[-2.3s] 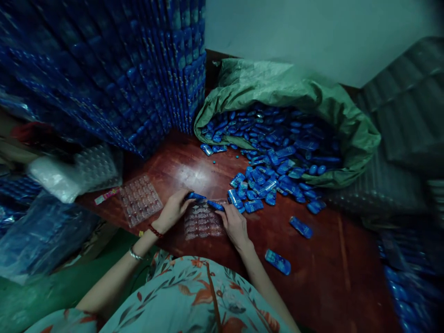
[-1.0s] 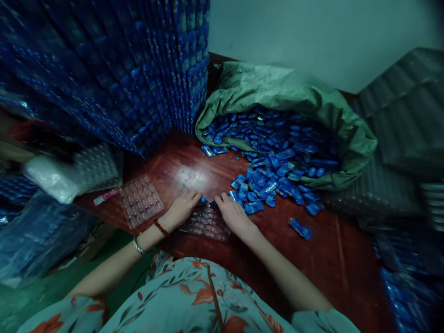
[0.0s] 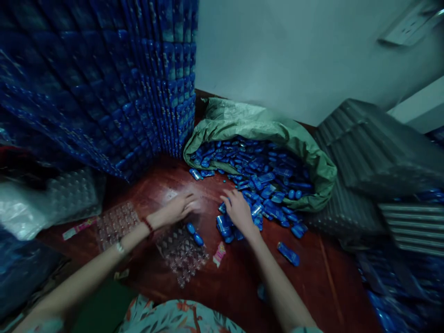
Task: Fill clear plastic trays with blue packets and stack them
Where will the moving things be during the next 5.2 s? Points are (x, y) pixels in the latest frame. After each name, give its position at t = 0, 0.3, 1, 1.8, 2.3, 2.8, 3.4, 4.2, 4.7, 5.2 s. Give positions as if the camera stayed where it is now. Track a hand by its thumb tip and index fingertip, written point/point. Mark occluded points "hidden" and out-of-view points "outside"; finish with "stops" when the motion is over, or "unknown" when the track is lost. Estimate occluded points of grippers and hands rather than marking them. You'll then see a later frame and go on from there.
clear plastic tray: (182, 254) (182, 254) (182, 254) (182, 254) (182, 254) (182, 254) (182, 254) (182, 254) (188, 261) (194, 260)
blue packet: hidden (199, 170) (200, 198) (185, 197) stops
blue packet: hidden (209, 174) (209, 210) (203, 201) (199, 196) stops
left hand: (196, 207)/(202, 197) (209, 175)/(207, 168) (208, 205)/(210, 194) (208, 203)/(211, 201) (197, 224)/(197, 221) (205, 229)/(208, 228) (240, 294)/(244, 295) (233, 274)/(236, 270) (183, 244)/(183, 213) (181, 219)/(182, 208)
right hand: (221, 198)/(220, 191) (218, 176)/(225, 174) (235, 194)/(230, 189) (239, 191)/(234, 190) (234, 200)/(231, 198) (227, 207)/(222, 205) outside/(272, 332) (290, 293)/(288, 293) (216, 239)/(215, 224) (221, 215)/(220, 209)

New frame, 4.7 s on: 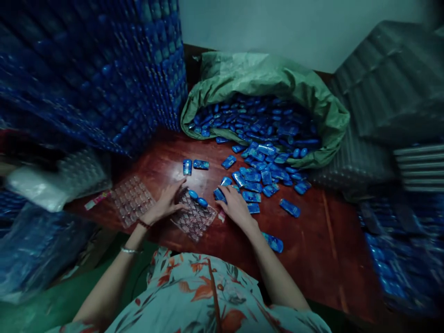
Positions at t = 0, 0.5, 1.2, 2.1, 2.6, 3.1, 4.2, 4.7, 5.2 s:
clear plastic tray: (194, 217) (198, 214) (198, 214) (198, 214) (197, 216) (203, 221) (210, 229) stops
blue packet: (187, 167) (187, 167) (161, 193) hidden hidden hidden hidden hidden hidden
blue packet: (201, 165) (201, 165) (170, 197) (195, 201) (198, 213) (202, 224) stops
blue packet: hidden (226, 187) (229, 201) (206, 206) (210, 216) (215, 227) stops
left hand: (188, 205)/(185, 179) (184, 184)/(184, 176) (165, 191)/(162, 187) (187, 207)/(196, 200) (192, 208)/(200, 204) (192, 215)/(189, 195) (206, 167)/(204, 162) (193, 164)/(190, 158) (195, 162)/(190, 154)
right hand: (219, 199)/(218, 186) (222, 178)/(221, 172) (227, 191)/(226, 186) (211, 207)/(205, 205) (202, 203)/(198, 201) (268, 219)/(284, 208) (269, 166)/(270, 164) (297, 158)/(299, 156) unknown

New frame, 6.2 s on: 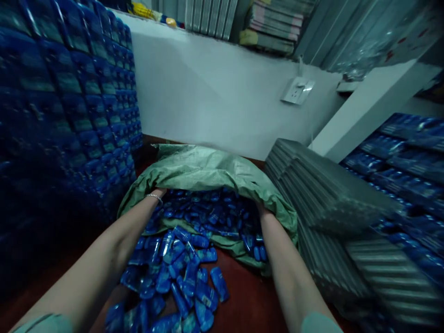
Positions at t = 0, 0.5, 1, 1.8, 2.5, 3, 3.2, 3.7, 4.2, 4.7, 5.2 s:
heap of blue packets: hidden hidden (183, 250) outside outside stops

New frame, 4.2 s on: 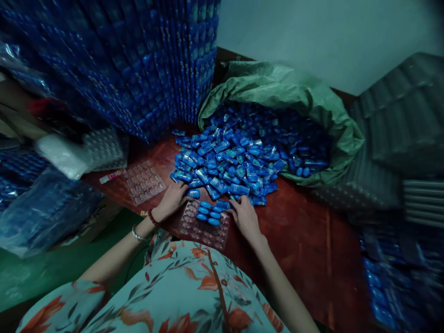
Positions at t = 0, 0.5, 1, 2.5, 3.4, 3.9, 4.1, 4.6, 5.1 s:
clear plastic tray: (205, 223) (205, 223) (205, 223) (205, 223) (205, 223) (210, 210) (208, 214) stops
blue packet: (192, 193) (190, 216) (201, 227) (202, 213) stops
blue packet: (225, 204) (232, 234) (213, 228) (214, 216) stops
blue packet: hidden hidden hidden (180, 209) (201, 219) (201, 222) stops
blue packet: hidden hidden hidden (233, 216) (213, 218) (213, 223) stops
blue packet: hidden hidden hidden hidden hidden hidden hidden (190, 189) (180, 217)
blue packet: hidden hidden hidden hidden hidden hidden hidden (243, 220) (229, 241)
left hand: (192, 195)/(190, 190) (186, 220)/(185, 218) (192, 226)/(200, 222) (175, 214)/(179, 205) (195, 230)/(205, 224) (194, 224)/(207, 217) (199, 193)/(210, 191) (194, 192)/(195, 189) (180, 213)/(177, 210)
right hand: (231, 206)/(230, 201) (236, 239)/(234, 231) (213, 231)/(207, 227) (238, 226)/(239, 215) (208, 231)/(204, 227) (231, 221)/(224, 210) (236, 195)/(225, 185) (244, 215)/(246, 207) (234, 231)/(233, 228)

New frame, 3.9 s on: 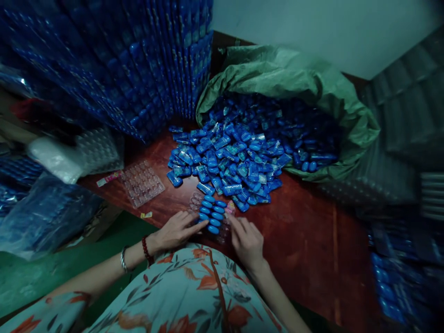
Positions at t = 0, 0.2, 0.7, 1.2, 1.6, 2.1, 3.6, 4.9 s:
blue packet: hidden hidden (192, 190) (180, 223) (182, 223) (180, 229) (198, 234) (190, 223)
blue packet: hidden hidden (247, 221) (232, 244) (231, 243) (229, 246) (217, 244) (203, 228)
left hand: (195, 226)/(208, 219) (200, 193)/(211, 191) (194, 192)/(195, 189) (180, 216)/(178, 211) (181, 219)/(183, 212) (181, 229)/(182, 217) (194, 237)/(204, 230) (203, 178)/(199, 170)
right hand: (234, 223)/(226, 211) (239, 194)/(227, 184) (247, 216)/(250, 206) (237, 231)/(236, 228) (237, 238)/(238, 232) (231, 248)/(230, 248) (220, 247)/(212, 236) (216, 185)/(214, 177)

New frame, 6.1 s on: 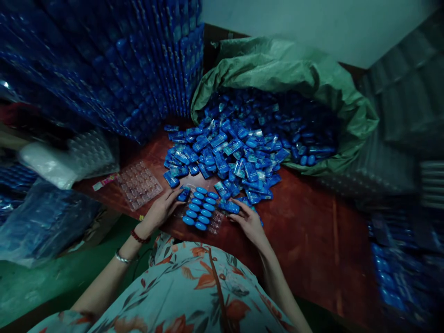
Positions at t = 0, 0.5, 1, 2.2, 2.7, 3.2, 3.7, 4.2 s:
blue packet: (184, 194) (191, 187) (182, 191) stops
blue packet: (230, 207) (227, 199) (218, 196) (215, 201) stops
blue packet: hidden hidden hidden (170, 181) (175, 172) (180, 203) (180, 201) (180, 197)
blue packet: hidden hidden hidden (218, 189) (242, 212) (219, 207) (217, 201) (219, 194)
left hand: (181, 201)/(184, 189) (187, 190)/(189, 186) (173, 194)/(183, 190) (173, 179)/(174, 172) (175, 177)/(177, 173) (176, 204)/(182, 203) (172, 204)/(176, 208) (167, 197)/(176, 193)
right hand: (229, 212)/(230, 199) (225, 200)/(227, 200) (228, 200)/(222, 196) (220, 193)/(223, 190) (248, 215)/(247, 207) (226, 212)/(217, 208) (215, 207)/(212, 194) (180, 214)/(177, 201)

